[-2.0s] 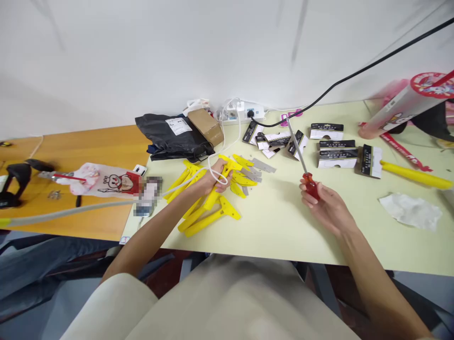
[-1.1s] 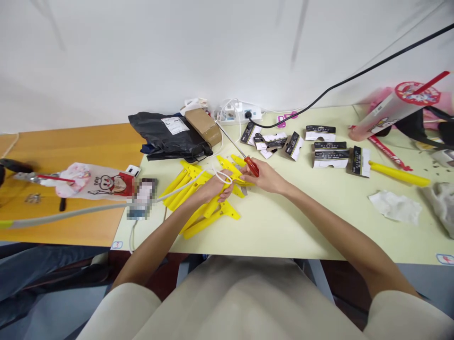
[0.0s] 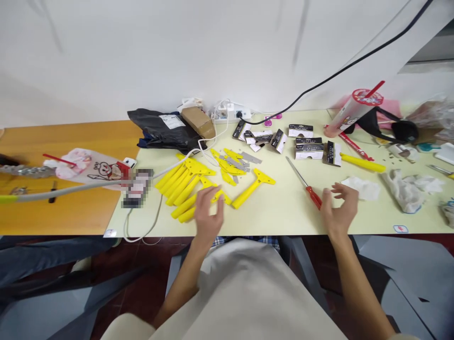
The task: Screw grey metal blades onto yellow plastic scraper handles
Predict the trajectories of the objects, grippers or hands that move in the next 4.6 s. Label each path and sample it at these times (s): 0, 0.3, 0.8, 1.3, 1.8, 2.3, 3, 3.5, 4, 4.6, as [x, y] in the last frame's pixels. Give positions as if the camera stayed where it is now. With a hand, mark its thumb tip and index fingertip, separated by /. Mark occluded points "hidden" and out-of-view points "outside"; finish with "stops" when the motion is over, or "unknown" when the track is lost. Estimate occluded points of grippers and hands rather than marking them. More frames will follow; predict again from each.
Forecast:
yellow plastic scraper handle: [253, 187] [253, 187] [257, 182] [221, 151] [218, 158] [218, 163] [220, 155] [233, 148] [230, 160] [231, 164]
left hand: [222, 196]/[221, 187] [161, 209]/[157, 208] [256, 190]/[255, 183] [223, 159]/[219, 149] [222, 157]/[223, 152] [222, 142]/[222, 149] [222, 135]/[224, 142] [234, 139]/[236, 145] [230, 144]/[234, 152] [230, 146]/[236, 153]
right hand: [324, 189]/[333, 183] [335, 190]/[340, 187] [276, 174]/[276, 175] [257, 166]/[254, 164] [253, 162]/[253, 165] [234, 157]/[234, 162] [236, 142]/[237, 147] [236, 132]/[238, 132] [232, 138]/[249, 148] [235, 149]/[241, 153]

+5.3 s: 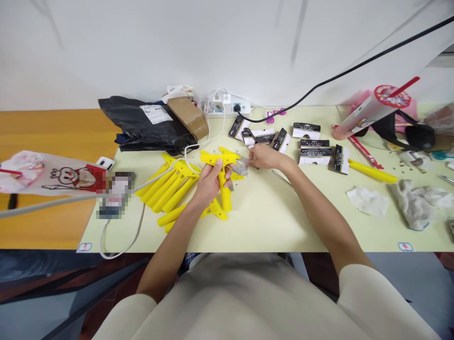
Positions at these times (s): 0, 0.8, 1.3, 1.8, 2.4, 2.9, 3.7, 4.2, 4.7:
yellow plastic scraper handle: [222, 174] [227, 179] [226, 181] [226, 184] [227, 183] [226, 183] [221, 177] [218, 175] [211, 170]
grey metal blade: hidden [230, 149] [226, 154] [225, 159] [226, 160] [224, 159] [214, 154] [212, 152] [200, 149]
left hand: [225, 158]/[227, 163] [232, 166]/[235, 169] [233, 169]/[238, 171] [234, 169]/[240, 173] [234, 167]/[237, 173] [233, 167]/[237, 170] [221, 156]/[223, 160] [218, 155]/[221, 159] [207, 151]/[212, 155]
right hand: [248, 164]/[253, 166] [236, 157]/[247, 161] [234, 162]/[245, 164] [238, 165]/[247, 174] [233, 163]/[253, 167] [231, 158]/[245, 167] [232, 155]/[234, 158] [231, 149]/[237, 148] [247, 164]/[244, 166]

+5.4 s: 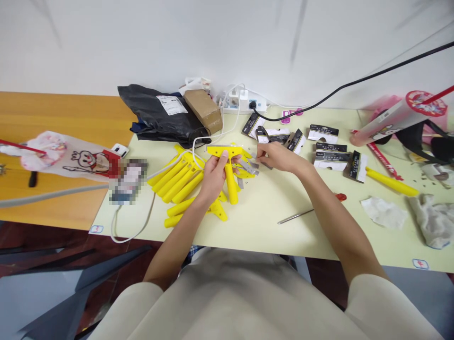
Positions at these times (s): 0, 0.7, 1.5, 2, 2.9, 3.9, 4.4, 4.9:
yellow plastic scraper handle: [228, 168] [236, 173] [254, 161] [301, 139] [263, 165] [259, 163] [253, 160] [264, 173]
grey metal blade: [223, 145] [229, 150] [254, 134] [310, 100] [258, 141] [252, 140] [247, 137] [261, 149]
grey metal blade: [255, 161] [260, 162] [269, 164] stops
left hand: [229, 150]/[233, 154] [240, 156]/[240, 161] [236, 143]/[240, 152] [233, 166]/[232, 164] [249, 148]/[243, 148] [245, 156]/[242, 139] [240, 148]/[236, 137] [253, 159]/[251, 149]
right hand: [261, 159]/[261, 161] [240, 155]/[251, 157] [261, 146]/[277, 143] [319, 121]/[342, 123] [270, 154]/[281, 146] [266, 149]/[276, 142] [276, 136]/[281, 146] [269, 156]/[265, 167]

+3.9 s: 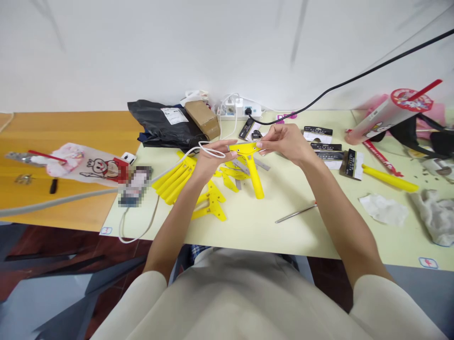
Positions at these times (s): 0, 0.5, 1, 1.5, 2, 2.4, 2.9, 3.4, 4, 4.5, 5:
yellow plastic scraper handle: [251, 163] [247, 161] [258, 173] [261, 176] [265, 178] [278, 167] [281, 162] [242, 163] [235, 166] [233, 168] [232, 168]
grey metal blade: [244, 143] [241, 140] [254, 151] [256, 157] [262, 157] [280, 144] [286, 141] [243, 140] [235, 142] [233, 144] [230, 146]
left hand: [238, 157]/[236, 142] [234, 151]/[231, 141] [247, 160]/[245, 152] [253, 159]/[250, 157] [255, 157]/[254, 156] [284, 180]/[286, 159] [295, 174]/[294, 153] [243, 153]/[235, 154] [237, 155]/[231, 148] [236, 157]/[227, 147] [235, 158]/[227, 152]
right hand: [255, 149]/[266, 143] [266, 138]/[273, 147] [260, 156]/[259, 167] [254, 163]/[260, 174] [255, 165]/[264, 176] [277, 153]/[282, 167] [280, 159]/[278, 167] [242, 163]/[231, 151] [269, 116]/[269, 122] [248, 139]/[247, 140] [242, 155]/[245, 154]

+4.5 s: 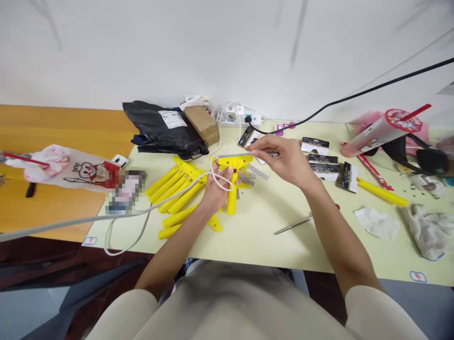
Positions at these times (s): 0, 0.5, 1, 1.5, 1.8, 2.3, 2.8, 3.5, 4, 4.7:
red-handled screwdriver: [309, 218] [309, 218] [309, 218] [309, 218] [309, 218] [309, 218] [329, 179] [267, 135] [261, 139] [252, 146]
yellow plastic scraper handle: [233, 178] [232, 179] [233, 179] [233, 179] [234, 180] [238, 186] stops
grey metal blade: [235, 155] [231, 157] [233, 157] [234, 159] [234, 159] [240, 164] stops
left hand: [237, 169]/[228, 157] [237, 170]/[227, 161] [240, 174]/[227, 165] [240, 177]/[225, 167] [240, 177]/[226, 165] [242, 175]/[233, 173] stops
right hand: [251, 152]/[250, 152] [244, 166]/[247, 165] [249, 165]/[248, 168] [247, 165]/[248, 170] [244, 166]/[252, 164] [325, 218]/[322, 203] [357, 178]/[360, 167] [278, 128]/[284, 82] [267, 124]/[272, 88] [251, 141]/[257, 98]

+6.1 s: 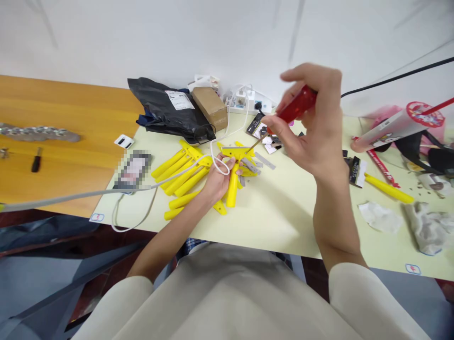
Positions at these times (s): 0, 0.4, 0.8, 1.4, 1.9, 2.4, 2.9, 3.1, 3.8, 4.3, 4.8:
red-handled screwdriver: [270, 129] [252, 131] [250, 129] [249, 130] [245, 134] [249, 129] [254, 132] [258, 132] [267, 127] [265, 110] [264, 113]
right hand: [264, 134]/[276, 81] [258, 136]/[261, 83] [259, 136]/[262, 75] [251, 138]/[267, 74] [252, 138]/[259, 83] [256, 136]/[265, 73] [257, 134]/[263, 85] [260, 133]/[257, 86] [270, 123]/[291, 64] [269, 102]/[279, 77] [268, 107]/[275, 84]

